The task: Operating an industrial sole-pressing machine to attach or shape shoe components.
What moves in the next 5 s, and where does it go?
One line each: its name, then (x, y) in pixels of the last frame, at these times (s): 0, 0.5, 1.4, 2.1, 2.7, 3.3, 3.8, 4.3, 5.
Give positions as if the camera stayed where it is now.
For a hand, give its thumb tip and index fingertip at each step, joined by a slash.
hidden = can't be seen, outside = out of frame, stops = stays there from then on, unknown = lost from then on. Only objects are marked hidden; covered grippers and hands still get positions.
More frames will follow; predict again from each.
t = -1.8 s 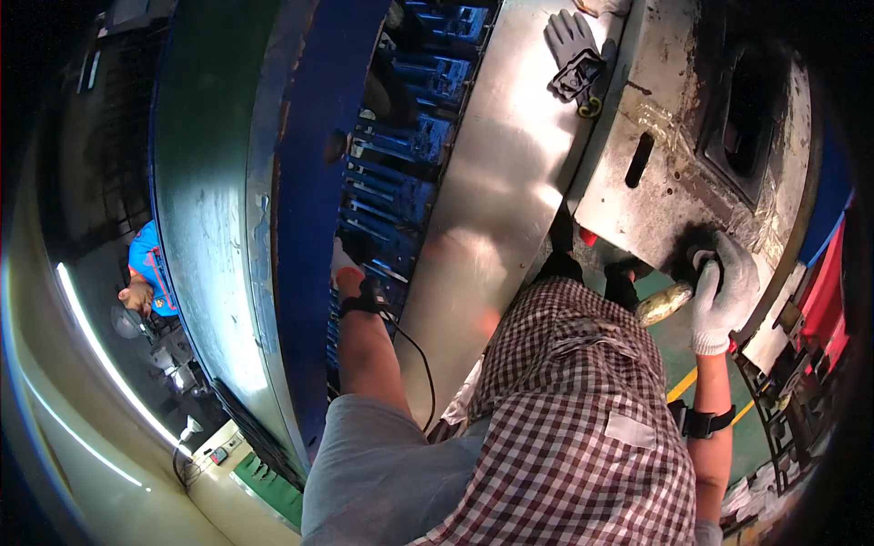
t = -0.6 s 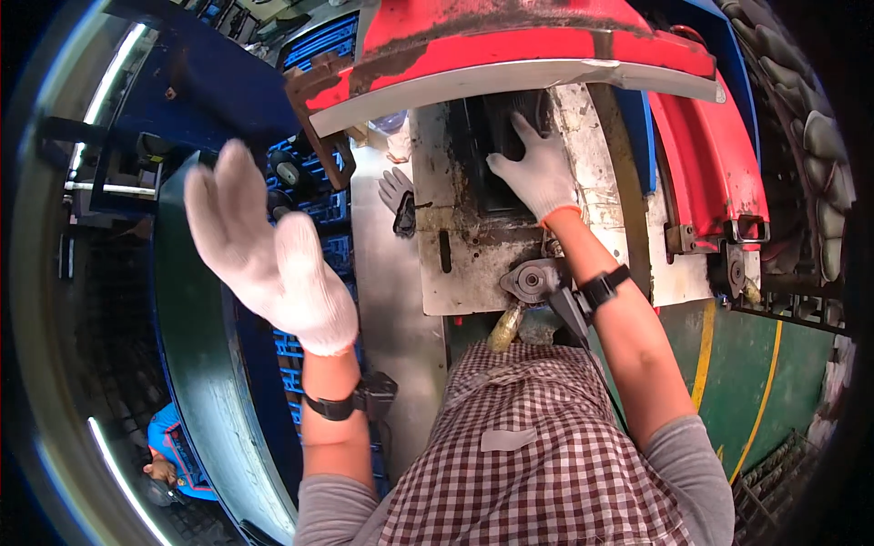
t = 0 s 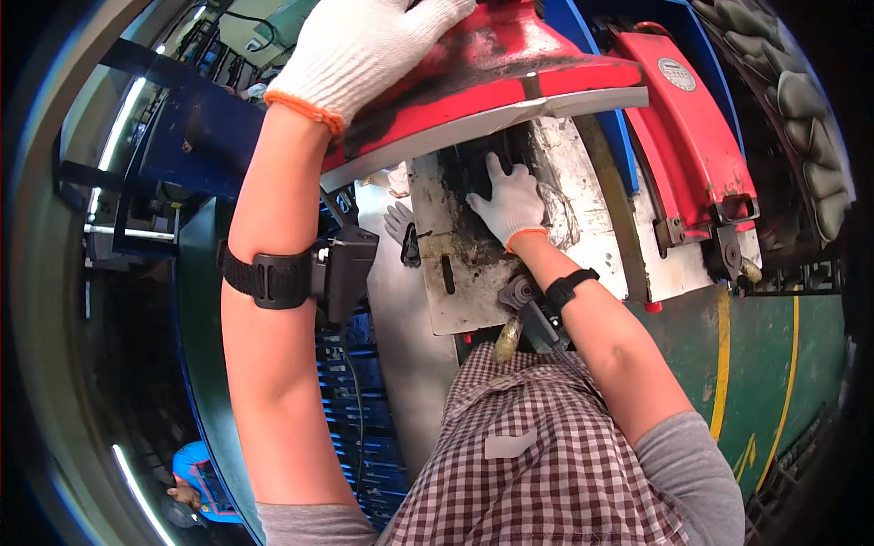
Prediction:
red press lid with tarnished round badge: (485, 68) (501, 146) (510, 150) (504, 130) stops
red press lid with white round badge: (687, 130) (687, 130) (687, 130) (685, 131) (750, 77) (706, 49) stops
brass-handled locking lever with dark cam: (750, 272) (750, 272) (750, 272) (711, 299) hidden hidden (721, 296) stops
black slip-on shoe on green last: hidden hidden hidden hidden (683, 156) (665, 227) (644, 253) (637, 238) (627, 233)
left hand: (464, 1)/outside (544, 223)/(521, 220) (543, 247)/(528, 241) (726, 247)/(746, 215) unknown
right hand: (475, 199)/(495, 154) (576, 322)/(570, 319) (635, 284)/(622, 278) (706, 319)/(711, 303) (678, 166)/(687, 134) (711, 261)/(663, 238) (679, 278)/(625, 261) (667, 262)/(622, 259) (621, 293)/(606, 269)

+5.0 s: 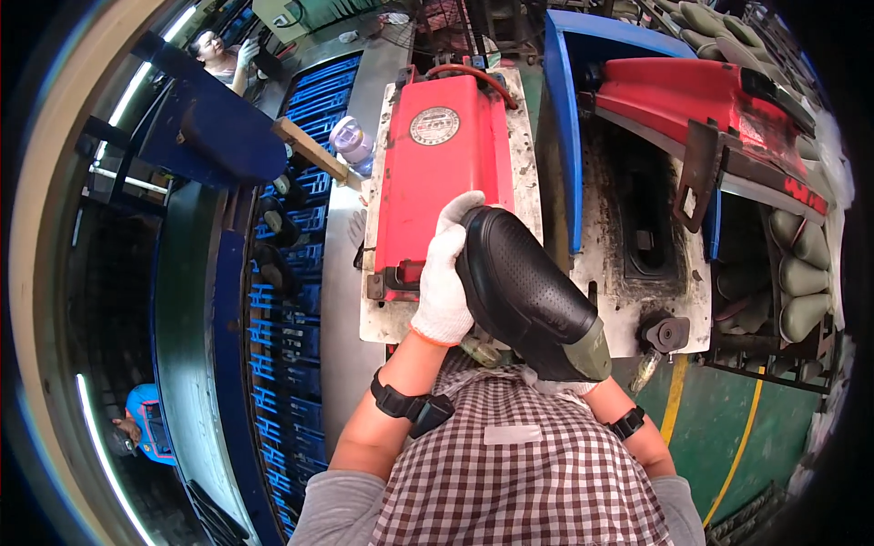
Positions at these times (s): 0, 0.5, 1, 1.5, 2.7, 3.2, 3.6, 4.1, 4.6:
black slip-on shoe on green last: (530, 293) (496, 286) (447, 253) (375, 283) (270, 306) (268, 309) (268, 309) hidden hidden
black slip-on shoe on green last: hidden hidden hidden hidden hidden (277, 427) (288, 423) (335, 313) (648, 245)
left hand: (458, 227)/(475, 195) (403, 222)/(424, 194) (421, 290)/(459, 255) (345, 295)/(380, 260) (282, 325)/(259, 321) (279, 413)/(282, 418) (286, 424)/(294, 420) (338, 375)/(350, 332) (578, 234)/(537, 160)
right hand: (532, 343)/(524, 317) (580, 304)/(528, 296) (512, 282)/(494, 242) (490, 304)/(471, 288) (502, 361)/(506, 334) (519, 361)/(521, 336) (510, 356)/(514, 333) (471, 364)/(479, 307) (647, 289)/(666, 248)

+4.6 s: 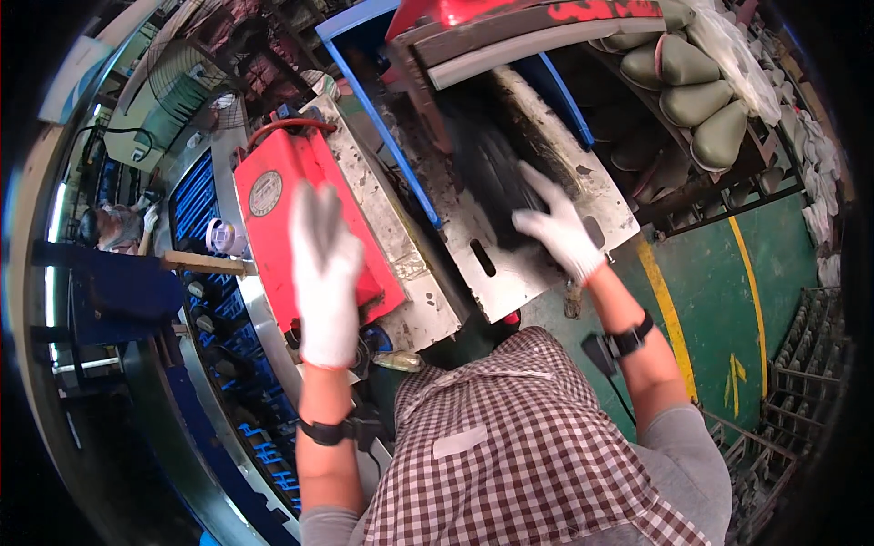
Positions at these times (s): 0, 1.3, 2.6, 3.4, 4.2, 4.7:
red press lid with white round badge: (519, 16) (492, 116) (486, 132) stops
left hand: (352, 230)/(308, 185) (533, 204)/(558, 174) (365, 313)/(344, 319) (374, 315)/(347, 327) (339, 302)/(345, 311) (336, 300)/(342, 320)
right hand: (514, 219)/(519, 167) (582, 284)/(568, 286) (595, 211)/(599, 208) (597, 206)/(604, 202) stops

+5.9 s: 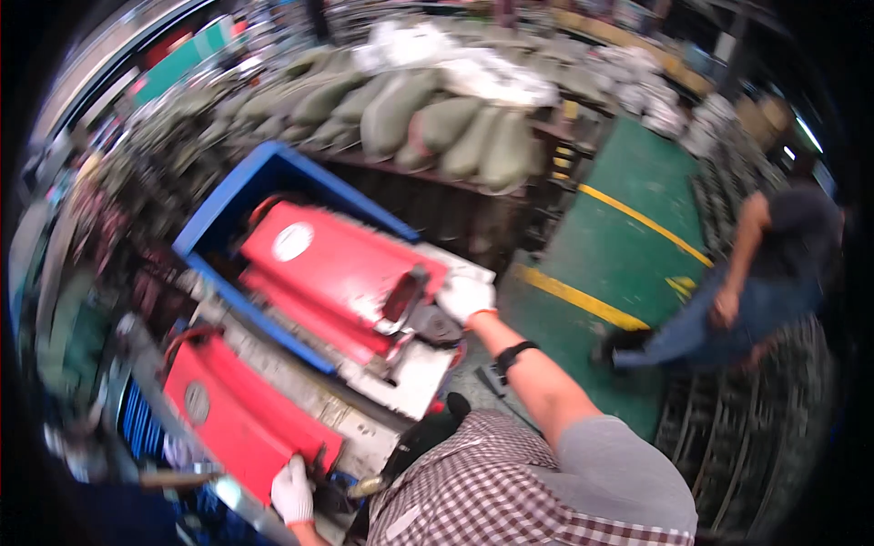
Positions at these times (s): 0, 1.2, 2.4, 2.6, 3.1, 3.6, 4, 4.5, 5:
red press lid with tarnished round badge: (243, 423) (243, 423) (195, 428) (166, 418) (163, 415) (163, 415) (163, 415) hidden hidden
brass-handled locking lever with silver cam: (366, 486) (369, 477) (360, 530) stops
black slip-on shoe on green last: hidden hidden (275, 452) (253, 433) (308, 476) (348, 513) (341, 532) outside outside
left hand: (294, 459)/(309, 476) (325, 457)/(318, 463) (181, 477)/(144, 471) (166, 476)/(129, 472) (254, 528)/(249, 511) (314, 536)/(284, 516) outside/(275, 539) outside outside
right hand: (441, 288)/(448, 289) (385, 473)/(379, 462) (288, 468)/(272, 438) (276, 464)/(246, 426) (353, 456)/(323, 447) (409, 470)/(378, 472) (403, 481)/(380, 488) outside/(308, 542) (325, 499)/(320, 495)

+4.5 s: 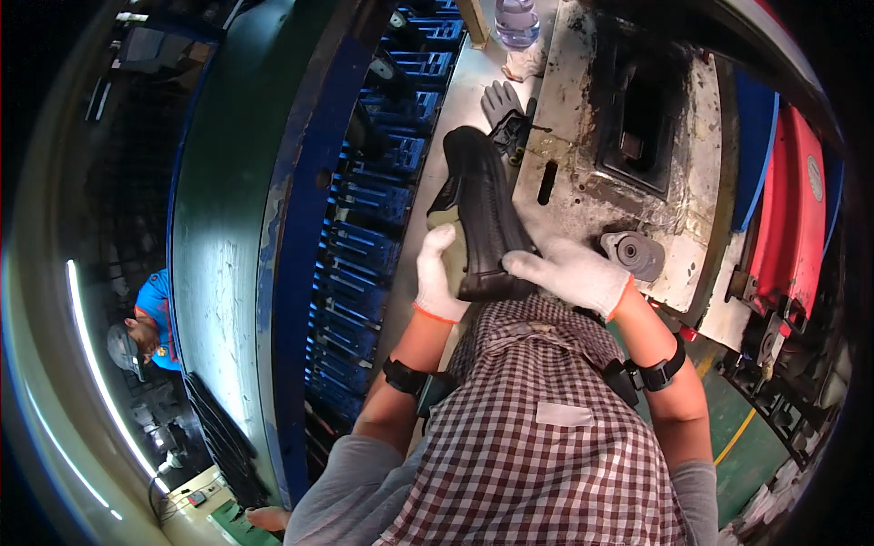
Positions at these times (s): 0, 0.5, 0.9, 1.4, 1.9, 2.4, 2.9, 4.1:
red press lid with tarnished round badge: hidden hidden hidden hidden hidden hidden (765, 74) (648, 105)
brass-handled locking lever with silver cam: (582, 286) (582, 286) (582, 286) (582, 286) (582, 286) (582, 286) (582, 286) (622, 316)
black slip-on shoe on green last: (481, 218) (360, 194) (353, 175) (353, 175) (353, 175) hidden hidden hidden
black slip-on shoe on green last: hidden hidden hidden (323, 272) (397, 274) (657, 111) (645, 104) hidden
left hand: (450, 226)/(480, 200) (355, 186)/(341, 185) (344, 219)/(331, 225) (302, 264)/(313, 263) (380, 311)/(405, 270) (543, 128)/(450, 42) unknown
right hand: (516, 257)/(522, 203) (606, 225)/(608, 216) (612, 226)/(617, 226) (615, 228)/(619, 227) (586, 239)/(586, 218) (630, 132)/(667, 102) (620, 124)/(653, 98) (611, 282)/(583, 280)

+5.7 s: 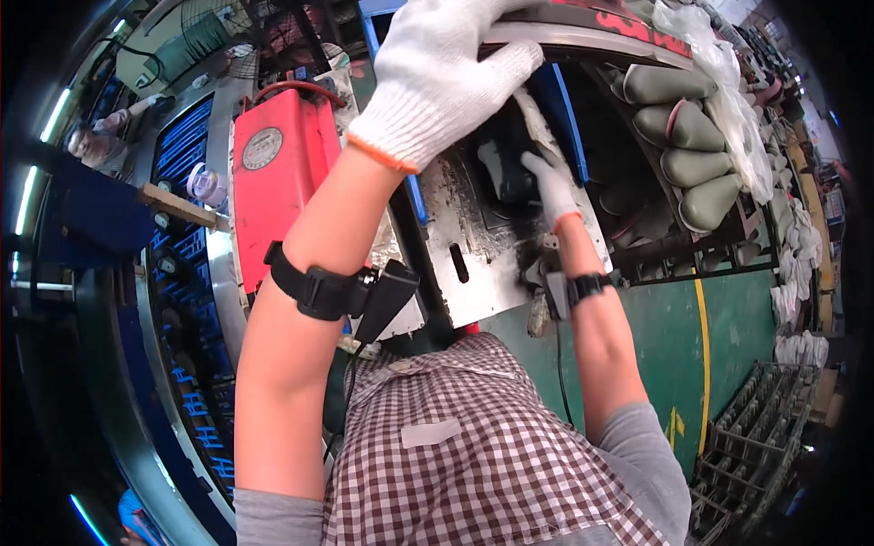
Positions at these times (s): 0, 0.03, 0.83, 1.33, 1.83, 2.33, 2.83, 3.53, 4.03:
red press lid with white round badge: (587, 20) (571, 16) (426, 44) stops
black slip-on shoe on green last: (508, 161) (499, 160) (334, 334) (227, 379) (221, 410) (201, 397) stops
left hand: (512, 58)/outside (503, 55)/outside (323, 328)/(298, 269) (230, 386)/(248, 353) (234, 405)/(239, 401) (218, 404)/(205, 410) (302, 417)/(273, 415) (311, 416)/(276, 412) (299, 412)/(261, 403)
right hand: (512, 160)/(519, 144) (522, 154)/(522, 146) (450, 316)/(411, 302) (290, 343)/(277, 337) (319, 340)/(299, 328) (346, 335)/(322, 323) (342, 333)/(318, 321) (364, 331)/(367, 313) (359, 332)/(366, 312)

